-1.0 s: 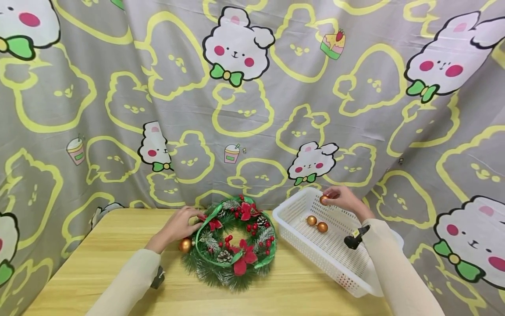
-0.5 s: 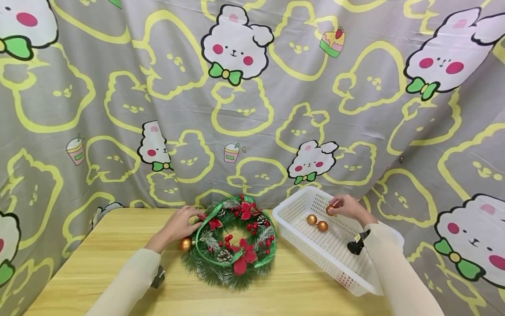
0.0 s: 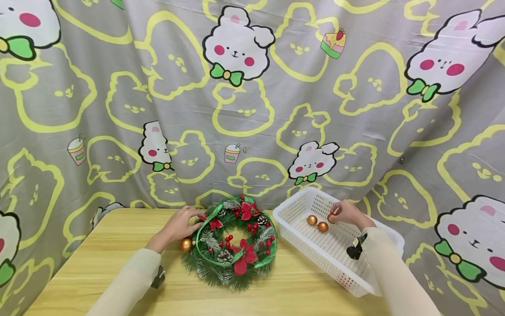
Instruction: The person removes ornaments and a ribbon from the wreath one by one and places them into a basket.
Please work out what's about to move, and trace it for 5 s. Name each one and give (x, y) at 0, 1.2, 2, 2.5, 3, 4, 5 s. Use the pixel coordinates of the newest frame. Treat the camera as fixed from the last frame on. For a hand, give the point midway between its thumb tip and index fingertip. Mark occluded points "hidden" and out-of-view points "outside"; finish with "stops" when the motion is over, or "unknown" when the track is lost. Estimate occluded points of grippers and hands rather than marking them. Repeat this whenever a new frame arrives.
shiny copper ball ornament: (332, 218) (328, 225) stops
right hand: (333, 220) (330, 225) (329, 229) (330, 226) (326, 220) (260, 194) (181, 251)

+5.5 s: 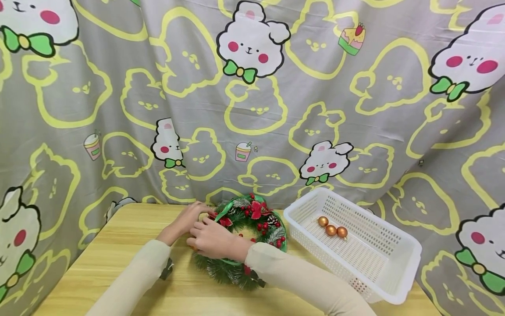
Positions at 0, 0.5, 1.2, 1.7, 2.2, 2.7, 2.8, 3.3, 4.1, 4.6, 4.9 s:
shiny copper ball ornament: hidden hidden (198, 239) (208, 232) (203, 232) (197, 228) (196, 227) (200, 223) (229, 198) (272, 185) (300, 182)
right hand: (193, 249) (192, 248) (195, 244) (202, 236) (200, 236) (196, 233) (192, 230) (196, 226) (226, 201) (270, 186) (299, 183)

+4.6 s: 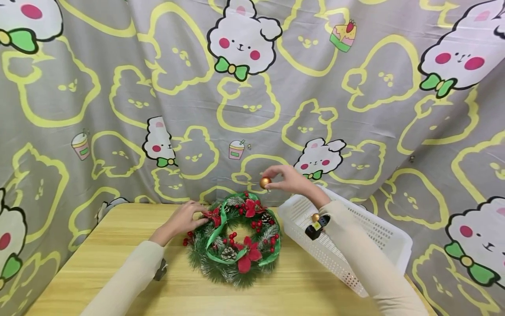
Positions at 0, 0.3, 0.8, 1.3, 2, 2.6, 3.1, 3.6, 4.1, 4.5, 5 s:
shiny copper ball ornament: (265, 183) (294, 180) (320, 194) (328, 206) (328, 213) (328, 217) stops
right hand: (263, 184) (292, 181) (319, 194) (327, 207) (328, 215) (327, 218) (327, 219) (327, 218) (327, 218) (325, 213) (299, 185)

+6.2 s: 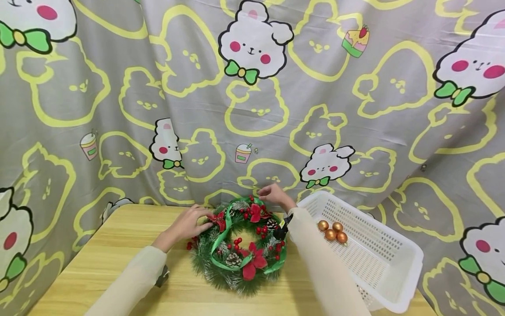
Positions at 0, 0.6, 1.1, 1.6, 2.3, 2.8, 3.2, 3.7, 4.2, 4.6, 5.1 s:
green satin ribbon: (230, 205) (231, 205) (232, 204) (234, 200) (235, 201) (239, 191) (241, 187) (250, 181) (254, 180) (262, 178) (291, 168)
right hand: (259, 197) (257, 202) (257, 202) (254, 196) (239, 198) (242, 187) (253, 171) (259, 154) (269, 135) (280, 121) (313, 105)

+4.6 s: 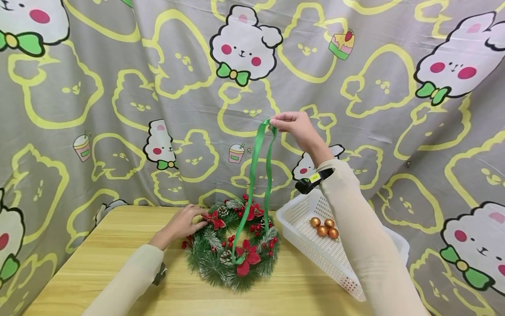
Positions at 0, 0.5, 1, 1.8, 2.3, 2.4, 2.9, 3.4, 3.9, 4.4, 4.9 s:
green satin ribbon: (253, 176) (281, 165) (307, 146) (334, 180) (311, 186) (310, 187) (329, 210) (329, 225) (320, 230) (316, 232) (316, 233)
right hand: (270, 121) (301, 105) (338, 91) (345, 130) (325, 156) (326, 161) (346, 193) (344, 209) (319, 217) (313, 215) (318, 217)

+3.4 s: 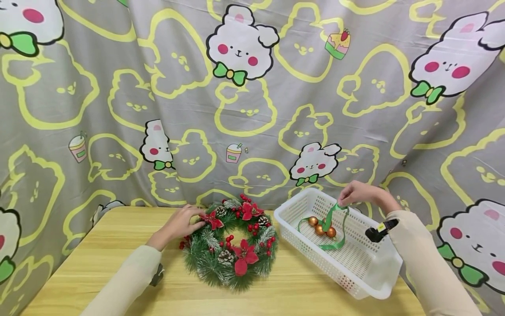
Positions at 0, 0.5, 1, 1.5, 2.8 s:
green satin ribbon: (326, 223) (318, 228) (314, 230) stops
right hand: (341, 207) (316, 215) stops

